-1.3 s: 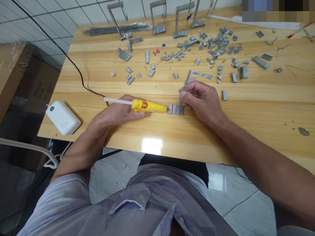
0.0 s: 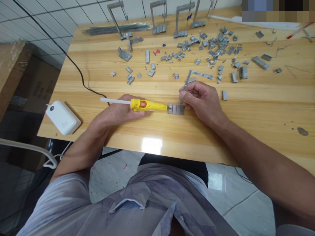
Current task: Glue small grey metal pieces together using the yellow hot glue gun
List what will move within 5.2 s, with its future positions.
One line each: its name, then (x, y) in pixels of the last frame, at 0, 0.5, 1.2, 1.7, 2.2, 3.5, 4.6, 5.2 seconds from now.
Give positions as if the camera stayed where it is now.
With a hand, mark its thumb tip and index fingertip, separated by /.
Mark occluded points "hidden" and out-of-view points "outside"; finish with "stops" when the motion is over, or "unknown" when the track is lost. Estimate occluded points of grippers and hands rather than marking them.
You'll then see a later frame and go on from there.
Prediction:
yellow hot glue gun: (146, 105) (148, 104) (149, 100) (152, 105) stops
L-shaped grey metal piece: (190, 73) (189, 73) (190, 81) (185, 95) stops
left hand: (150, 113)/(146, 112) (150, 112)/(148, 111) (145, 103)/(145, 100) (141, 107)/(145, 103) stops
right hand: (175, 93)/(183, 95) (175, 93)/(183, 96) (177, 100)/(178, 100) (172, 107)/(171, 106) stops

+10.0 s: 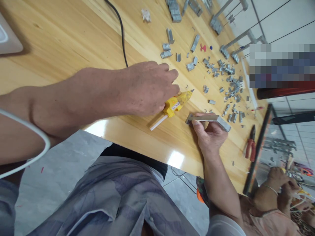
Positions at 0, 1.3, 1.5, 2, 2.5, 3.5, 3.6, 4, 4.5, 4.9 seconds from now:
yellow hot glue gun: (175, 104) (175, 104) (175, 104) (175, 103) (173, 102) (164, 90) stops
L-shaped grey metal piece: (216, 119) (216, 119) (216, 119) (216, 118) (212, 117) (209, 116) (209, 116) (209, 116) (217, 119) (217, 119)
left hand: (163, 100)/(164, 93) (164, 101)/(164, 93) (163, 102)/(165, 94) (163, 100)/(164, 93) (165, 100)/(165, 89) (196, 119)/(199, 116) (196, 119)/(198, 116) (194, 118)/(194, 117) (225, 116)/(240, 101) unknown
right hand: (193, 120)/(193, 118) (193, 119)/(193, 118) (193, 119)/(193, 119) (193, 120)/(192, 119) (191, 119)/(190, 118) (190, 118)/(189, 118) (190, 119)/(190, 118) (212, 117)/(212, 115) (215, 116)/(216, 112) (220, 112)/(220, 110)

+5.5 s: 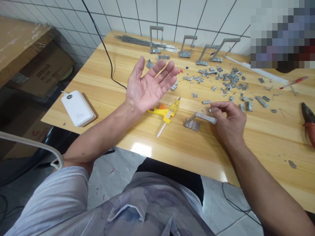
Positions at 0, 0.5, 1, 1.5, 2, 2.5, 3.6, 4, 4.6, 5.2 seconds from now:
yellow hot glue gun: (168, 113) (168, 113) (169, 112) (131, 61) (126, 67) (123, 67) stops
L-shaped grey metal piece: (198, 115) (198, 115) (198, 115) (198, 115) (198, 115) (198, 115) (198, 115) (198, 115) (197, 114) (197, 106)
ridged grey metal base plate: (192, 125) (192, 125) (192, 125) (192, 125) (192, 125) (192, 125) (192, 125) (192, 125) (192, 124) (192, 117)
left hand: (167, 62)/(175, 73) (176, 65)/(175, 78) (157, 115)/(166, 107) (125, 69)/(130, 61) (133, 60)/(128, 51) (232, 22)/(261, 51) (275, 2)/(273, 61) (214, 58)/(210, 67) (183, 126)/(187, 118) (185, 118)/(186, 114)
right hand: (212, 107)/(210, 106) (219, 104)/(217, 107) (217, 106)/(214, 110) (215, 107)/(212, 110) (217, 106)/(214, 109) (240, 85)/(230, 90) (254, 83)/(231, 96) (248, 83)/(228, 94) (202, 128)/(202, 123) (196, 120)/(193, 115)

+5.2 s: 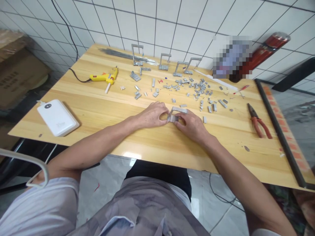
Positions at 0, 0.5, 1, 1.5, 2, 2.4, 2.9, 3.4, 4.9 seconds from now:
L-shaped grey metal piece: (175, 109) (170, 105) (169, 103) (168, 103) (169, 103) (168, 104) (161, 80) (158, 53) (162, 62)
ridged grey metal base plate: (173, 119) (171, 116) (170, 114) (170, 114) (170, 114) (171, 114) (168, 97) (163, 68) (164, 75)
left hand: (167, 120)/(168, 117) (166, 117)/(164, 114) (165, 115)/(165, 111) (165, 115)/(166, 111) (166, 117)/(166, 111) (166, 116)/(165, 112) (163, 98)/(160, 97) (159, 72)/(155, 73) (156, 77)/(158, 76)
right hand: (176, 121)/(174, 117) (177, 118)/(175, 113) (182, 114)/(180, 111) (181, 115)/(178, 112) (180, 116)/(178, 112) (180, 116)/(177, 113) stops

